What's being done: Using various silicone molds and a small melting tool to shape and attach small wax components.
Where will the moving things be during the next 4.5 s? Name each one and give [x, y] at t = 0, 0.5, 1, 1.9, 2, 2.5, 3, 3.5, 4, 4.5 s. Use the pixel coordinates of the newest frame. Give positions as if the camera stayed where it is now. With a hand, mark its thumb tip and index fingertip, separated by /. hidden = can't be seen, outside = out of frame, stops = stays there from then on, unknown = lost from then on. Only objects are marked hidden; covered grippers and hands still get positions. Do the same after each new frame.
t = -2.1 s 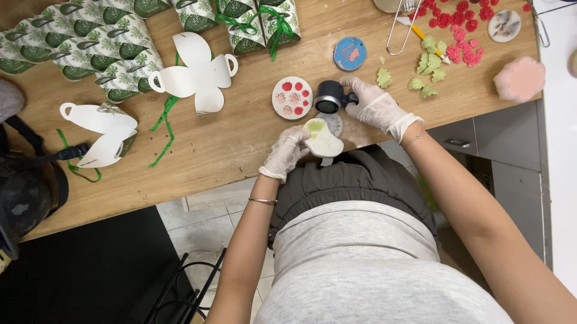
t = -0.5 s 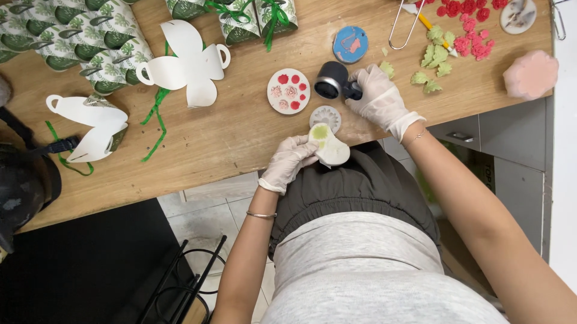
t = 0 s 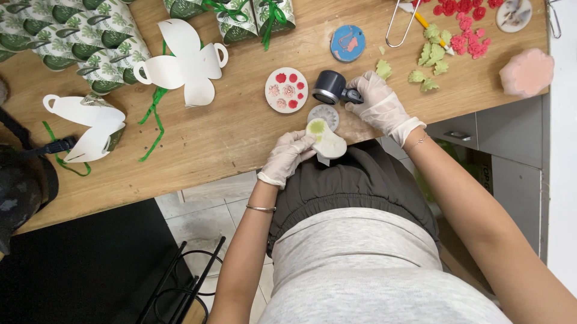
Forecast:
right hand: [350, 107]/[351, 88] [349, 107]/[350, 88] [350, 107]/[350, 90] [319, 145]/[318, 116] [318, 146]/[317, 118] [316, 142]/[317, 124] [320, 137]/[318, 125] [322, 135]/[319, 125] [317, 142]/[313, 128] [318, 139]/[314, 124]

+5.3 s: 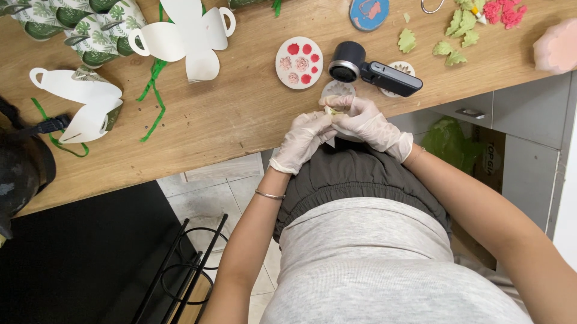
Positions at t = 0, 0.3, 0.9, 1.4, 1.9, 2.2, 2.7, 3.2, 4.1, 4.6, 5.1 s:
white silicone leaf mold: [340, 127] [339, 128] [340, 126] [341, 128] [342, 127] [342, 127] [342, 128] [342, 125] [334, 129] [263, 121] [251, 124]
green wax leaf: [334, 111] [334, 114] [336, 110] [340, 109] [341, 106] [341, 108] [341, 110] [341, 112] [342, 106] [353, 99] [375, 95]
small green wax scrap: hidden hidden hidden hidden hidden hidden hidden hidden [353, 117] [369, 114] [395, 114]
left hand: [326, 115]/[333, 117] [319, 110]/[329, 114] [322, 110]/[330, 112] [325, 114]/[331, 116] [330, 113]/[337, 115] [329, 116]/[334, 118] [329, 118]/[332, 116] [331, 119]/[333, 114] [320, 122]/[322, 123] [241, 112]/[242, 119] [369, 111]/[365, 91]
right hand: [333, 118]/[325, 105] [331, 119]/[322, 105] [334, 117]/[325, 101] [333, 118]/[323, 104] [335, 114]/[326, 102] [336, 116]/[327, 104] [334, 117]/[325, 105] [342, 103]/[327, 102] [351, 89]/[329, 95] [374, 68]/[334, 88] [415, 60]/[361, 74]

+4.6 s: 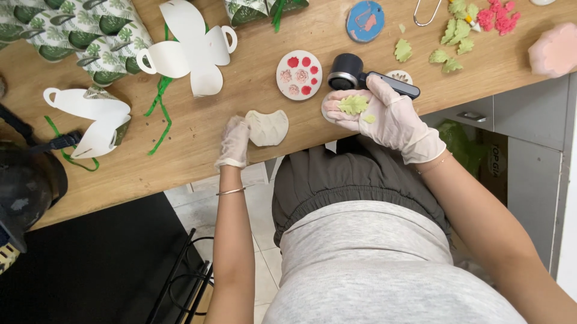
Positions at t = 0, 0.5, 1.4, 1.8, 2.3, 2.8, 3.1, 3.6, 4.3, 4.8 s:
white silicone leaf mold: [267, 127] [253, 131] stops
green wax leaf: [352, 104] [372, 100] [327, 99] [345, 96] [341, 107] [338, 95] [345, 103] [336, 112] [329, 121] [328, 127]
small green wax scrap: [369, 119] [390, 116] outside outside [479, 22] [388, 22] stops
left hand: [246, 120]/[247, 126] [367, 116]/[363, 97] [320, 105]/[326, 101] [336, 101]/[339, 97] [333, 111]/[336, 109] [327, 102]/[333, 96] [337, 111]/[340, 100] [334, 126]/[329, 96] [328, 136]/[322, 103] [326, 140]/[321, 108]
right hand: [372, 73]/[333, 94] [409, 66]/[359, 80] outside outside outside [371, 78]/[354, 85] [356, 88]/[349, 93] [343, 98]/[334, 102] [340, 105]/[332, 112] [333, 111]/[325, 119]

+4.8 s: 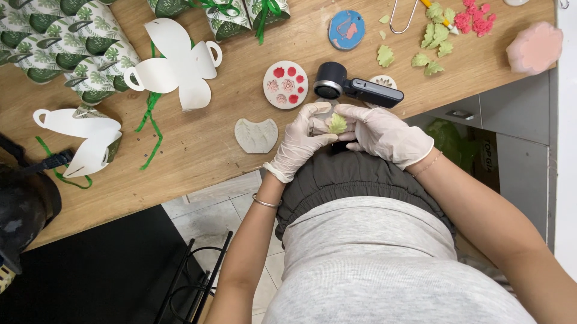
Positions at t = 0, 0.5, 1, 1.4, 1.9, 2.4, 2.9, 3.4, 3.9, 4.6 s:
green wax leaf: [336, 123] [338, 119] [337, 109] [332, 108] [331, 111] [325, 126] [325, 127] [327, 126] [326, 121] [327, 119]
left hand: [335, 136]/[328, 104] [333, 136]/[328, 106] [297, 93]/[294, 81] [325, 118]/[322, 106] [326, 120]/[326, 113] [313, 110]/[326, 119] [316, 112]/[320, 116] [319, 114]/[324, 111] [309, 105]/[318, 115] [313, 110]/[317, 111]
right hand: [340, 107]/[332, 116] [344, 102]/[335, 112] [356, 99]/[345, 106] [350, 104]/[334, 108] [340, 107]/[331, 113] [335, 125]/[330, 127] [336, 134]/[331, 130] [339, 130]/[334, 127] [338, 109]/[330, 118] [335, 105]/[331, 117]

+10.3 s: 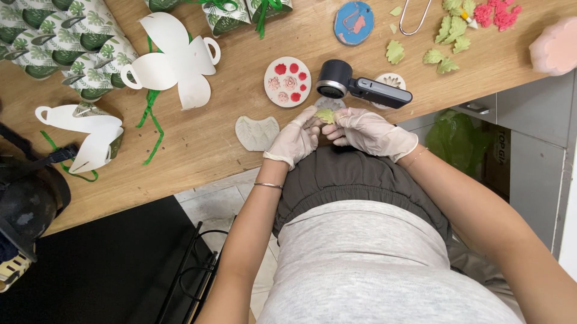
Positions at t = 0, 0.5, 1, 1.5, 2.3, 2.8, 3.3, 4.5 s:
left hand: [312, 107]/[316, 115] [312, 108]/[316, 117] [311, 108]/[317, 117] [311, 109]/[316, 117] [311, 117]/[322, 118] [315, 122]/[320, 119] [301, 109]/[313, 112] [334, 124]/[333, 111]
right hand: [340, 117]/[336, 121] [340, 117]/[335, 119] [340, 118]/[336, 121] [340, 118]/[337, 121] [339, 117]/[334, 119] [330, 123]/[323, 125] [361, 95]/[368, 66] [365, 89]/[376, 73]

